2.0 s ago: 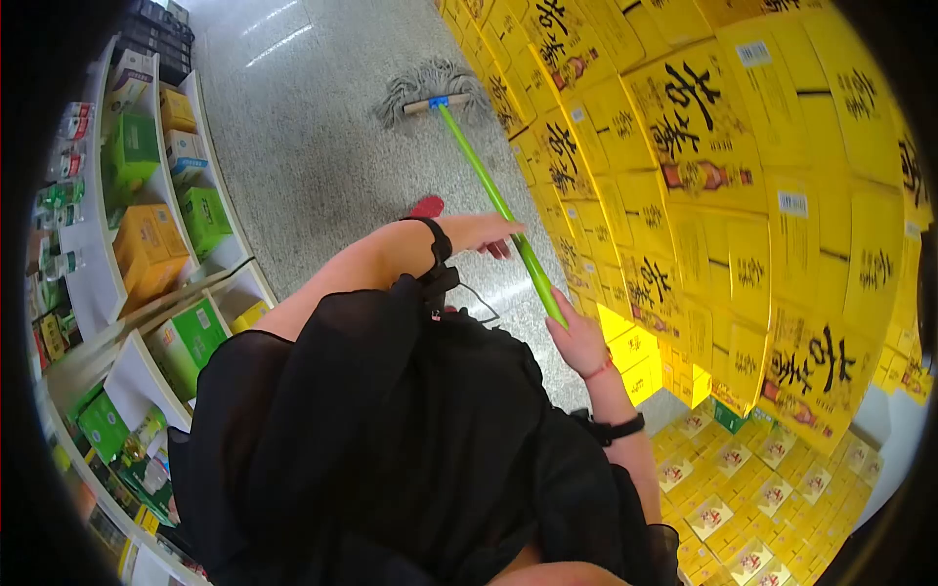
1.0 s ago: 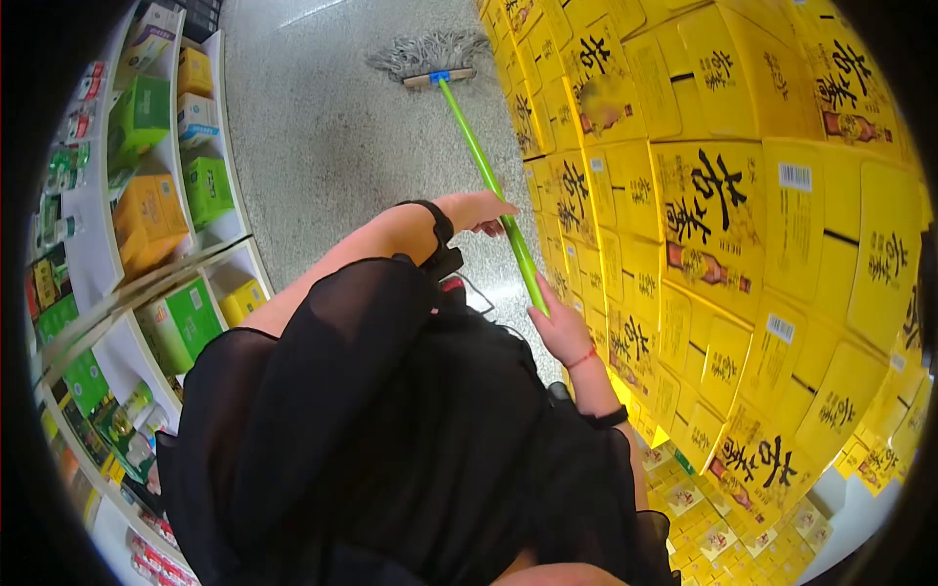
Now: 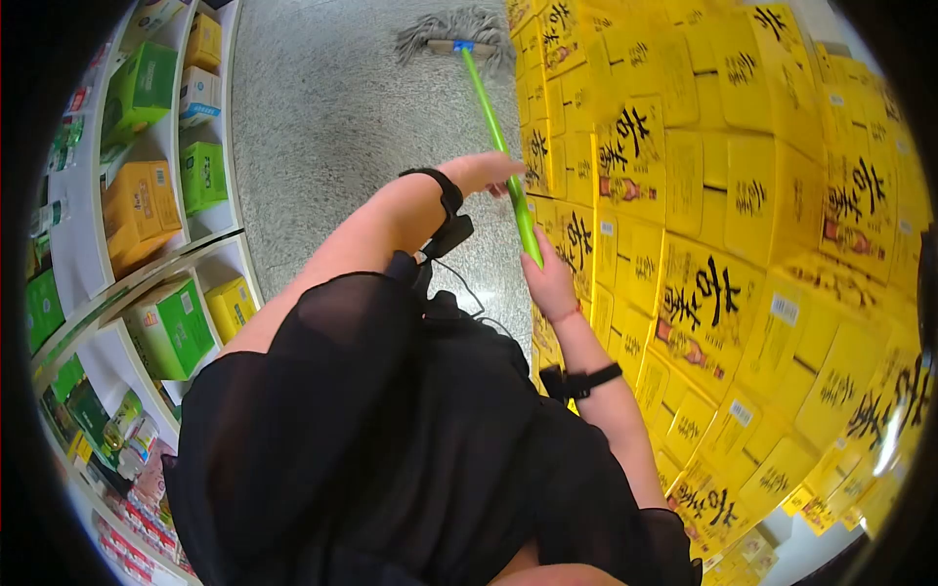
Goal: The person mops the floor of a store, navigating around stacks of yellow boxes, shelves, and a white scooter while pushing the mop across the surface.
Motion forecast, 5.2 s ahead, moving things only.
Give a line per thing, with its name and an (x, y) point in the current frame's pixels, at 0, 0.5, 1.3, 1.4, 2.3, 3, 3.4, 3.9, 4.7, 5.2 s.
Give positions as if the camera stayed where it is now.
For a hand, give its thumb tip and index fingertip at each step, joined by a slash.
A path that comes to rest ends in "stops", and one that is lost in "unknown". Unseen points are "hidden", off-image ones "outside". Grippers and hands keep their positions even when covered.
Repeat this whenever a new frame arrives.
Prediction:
string mop with green handle: (485, 103) (478, 29) (435, 272) (425, 266) (312, 38) (330, 251) (293, 227) (212, 67) (231, 157) (238, 186)
left hand: (528, 169)/(517, 182) (509, 97)/(503, 117) (491, 331)/(471, 334) (489, 328)/(468, 333) (357, 78)/(361, 97) (417, 304)/(400, 310) (385, 264)/(378, 278) (262, 72)/(258, 87) (296, 190)/(299, 204) (321, 211)/(321, 235)
right hand: (525, 258)/(537, 229) (503, 129)/(517, 108) (528, 467)/(529, 437) (526, 462)/(525, 432) (340, 135)/(353, 98) (462, 441)/(452, 405) (420, 401)/(408, 365) (235, 132)/(248, 98) (314, 310)/(307, 257) (350, 352)/(340, 302)

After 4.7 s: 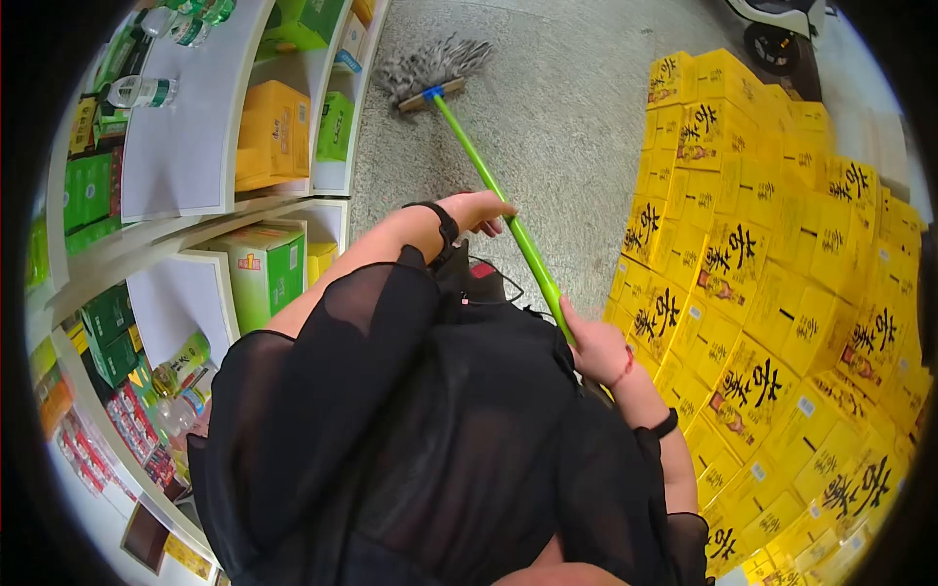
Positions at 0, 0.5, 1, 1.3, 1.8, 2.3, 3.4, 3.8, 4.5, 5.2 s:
string mop with green handle: (472, 152) (479, 188) outside outside (525, 54) (560, 99) outside outside outside outside
left hand: (515, 213)/(505, 223) (538, 243)/(521, 260) (512, 20)/(501, 31) outside/(507, 2) (557, 121)/(545, 133) (585, 196)/(572, 211) outside outside outside outside
right hand: (565, 342)/(570, 297) (598, 384)/(605, 346) (530, 69)/(542, 52) (523, 22)/(539, 14) (572, 212)/(590, 184) (591, 293)/(609, 263) outside outside outside outside

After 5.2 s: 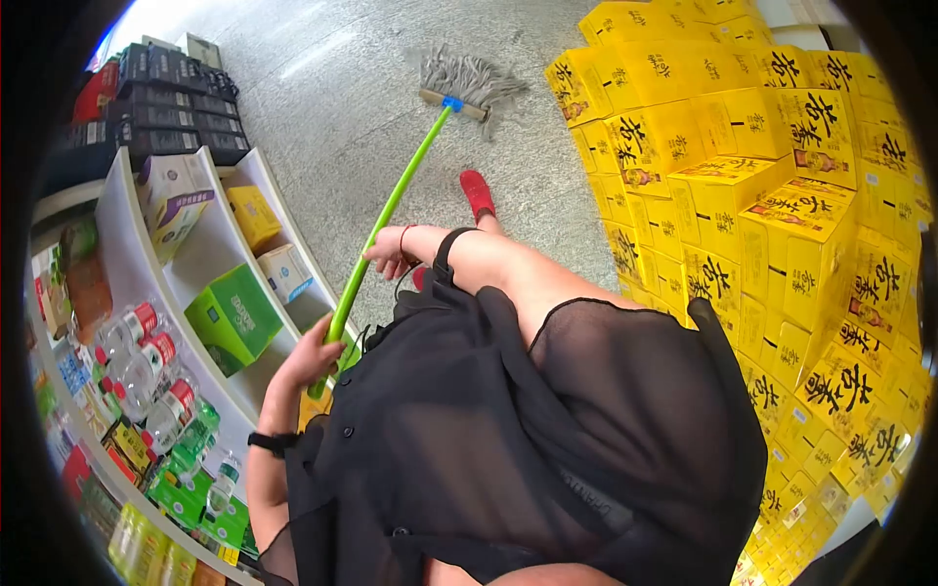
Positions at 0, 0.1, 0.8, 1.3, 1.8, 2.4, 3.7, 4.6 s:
string mop with green handle: (412, 167) (400, 188) (497, 39) (470, 62) (354, 231) (263, 113) (242, 149) (223, 17)
left hand: (344, 346)/(339, 318) (335, 377)/(327, 348) (465, 104)/(459, 111) (437, 146)/(434, 146) (364, 418)/(358, 395) (268, 223)/(274, 226) (246, 311)/(249, 299) (211, 60)/(213, 64)
right hand: (363, 258)/(373, 264) (359, 284)/(368, 287) (467, 73)/(466, 84) (436, 112)/(441, 125) (354, 338)/(379, 338) (272, 197)/(287, 202) (232, 257)/(257, 254) (212, 72)/(219, 74)

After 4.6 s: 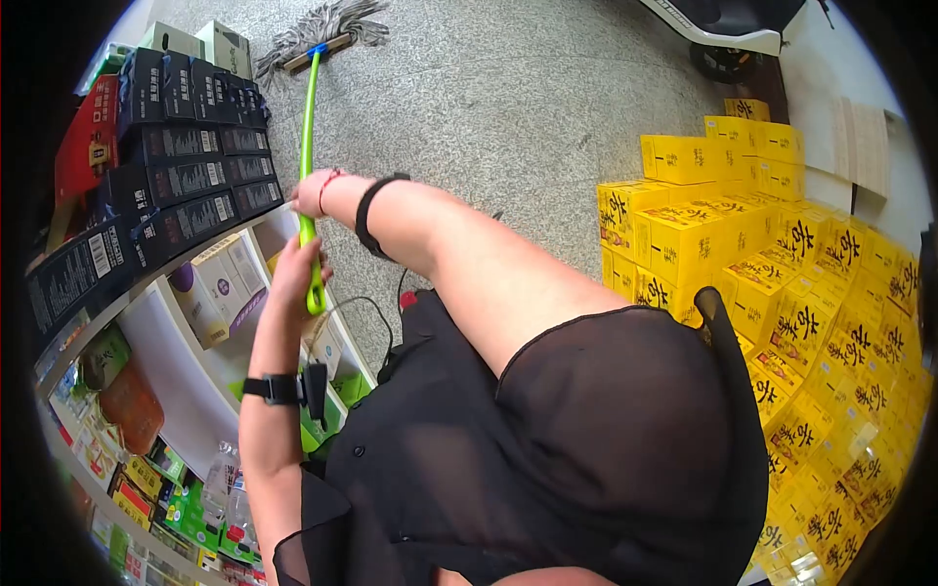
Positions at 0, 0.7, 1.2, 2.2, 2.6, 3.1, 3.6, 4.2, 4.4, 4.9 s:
string mop with green handle: (308, 117) (423, 280) (556, 126) (515, 125) (534, 130) (705, 102) (687, 79) (650, 53) (689, 61) (760, 89)
left hand: (318, 239)/(320, 239) (365, 446)/(358, 418) (482, 232)/(472, 229) (371, 269)/(370, 237) (379, 238)/(383, 214) (680, 112)/(668, 104) (636, 70)/(625, 69) (554, 18)/(546, 19) (632, 29)/(622, 28) (749, 84)/(739, 81)
right hand: (294, 208)/(300, 201) (361, 390)/(356, 382) (468, 177)/(459, 170) (401, 194)/(408, 208) (435, 159)/(438, 187) (662, 84)/(651, 92) (625, 62)/(617, 77) (573, 23)/(549, 42) (630, 29)/(603, 38) (735, 73)/(725, 78)

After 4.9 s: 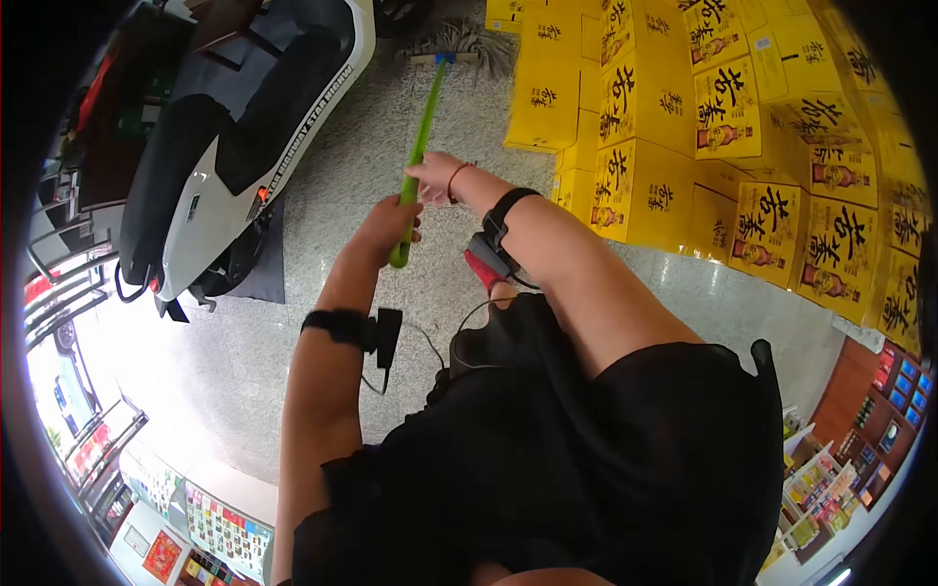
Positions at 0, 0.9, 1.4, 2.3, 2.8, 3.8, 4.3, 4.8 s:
string mop with green handle: (427, 117) (365, 266) (375, 149) (350, 215) (318, 315) (359, 197) (304, 214) (292, 245)
left hand: (420, 208)/(418, 210) (345, 429)/(343, 422) (353, 274)/(354, 274) (324, 369)/(325, 366) (325, 453)/(327, 450) (426, 240)/(430, 253) (372, 241)/(376, 257) (358, 285)/(353, 255)
right hand: (405, 168)/(417, 186) (347, 374)/(354, 358) (358, 228)/(368, 202) (333, 307)/(344, 299) (326, 401)/(332, 386) (441, 345)/(442, 296) (354, 343)/(365, 300) (340, 376)/(350, 338)

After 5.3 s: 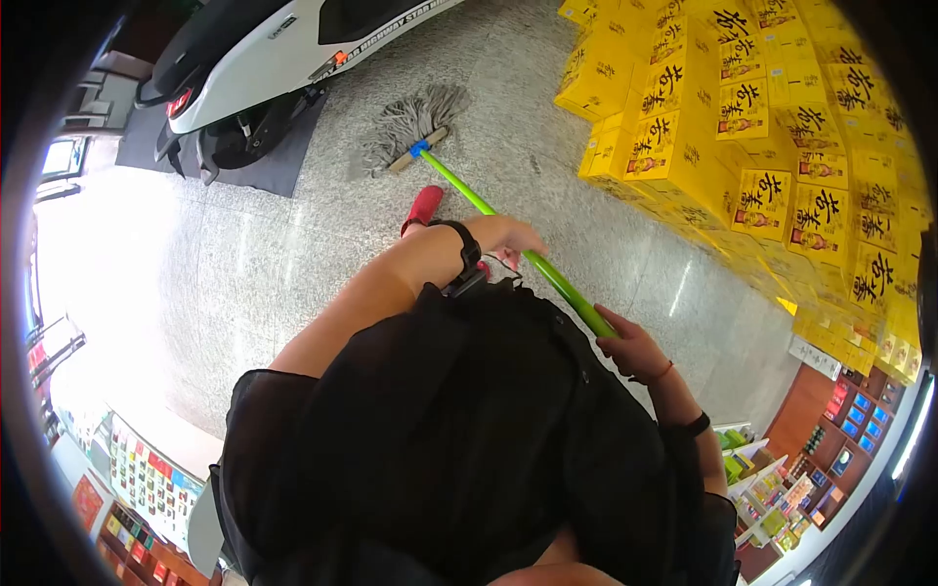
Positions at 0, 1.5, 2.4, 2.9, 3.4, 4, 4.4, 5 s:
string mop with green handle: (467, 192) (380, 241) (414, 101) (327, 224) (301, 325) (410, 234) (375, 265) (264, 385)
left hand: (544, 252)/(530, 257) (420, 347)/(411, 343) (413, 174)/(425, 151) (316, 316)/(334, 298) (275, 400)/(283, 385) (399, 280)/(397, 274) (335, 317)/(327, 314) (225, 399)/(224, 391)
right hand: (602, 343)/(598, 309) (392, 449)/(413, 423) (348, 201)/(380, 195) (258, 382)/(286, 371) (224, 449)/(246, 444) (320, 315)/(349, 313) (260, 362)/(284, 359) (168, 412)/(187, 416)

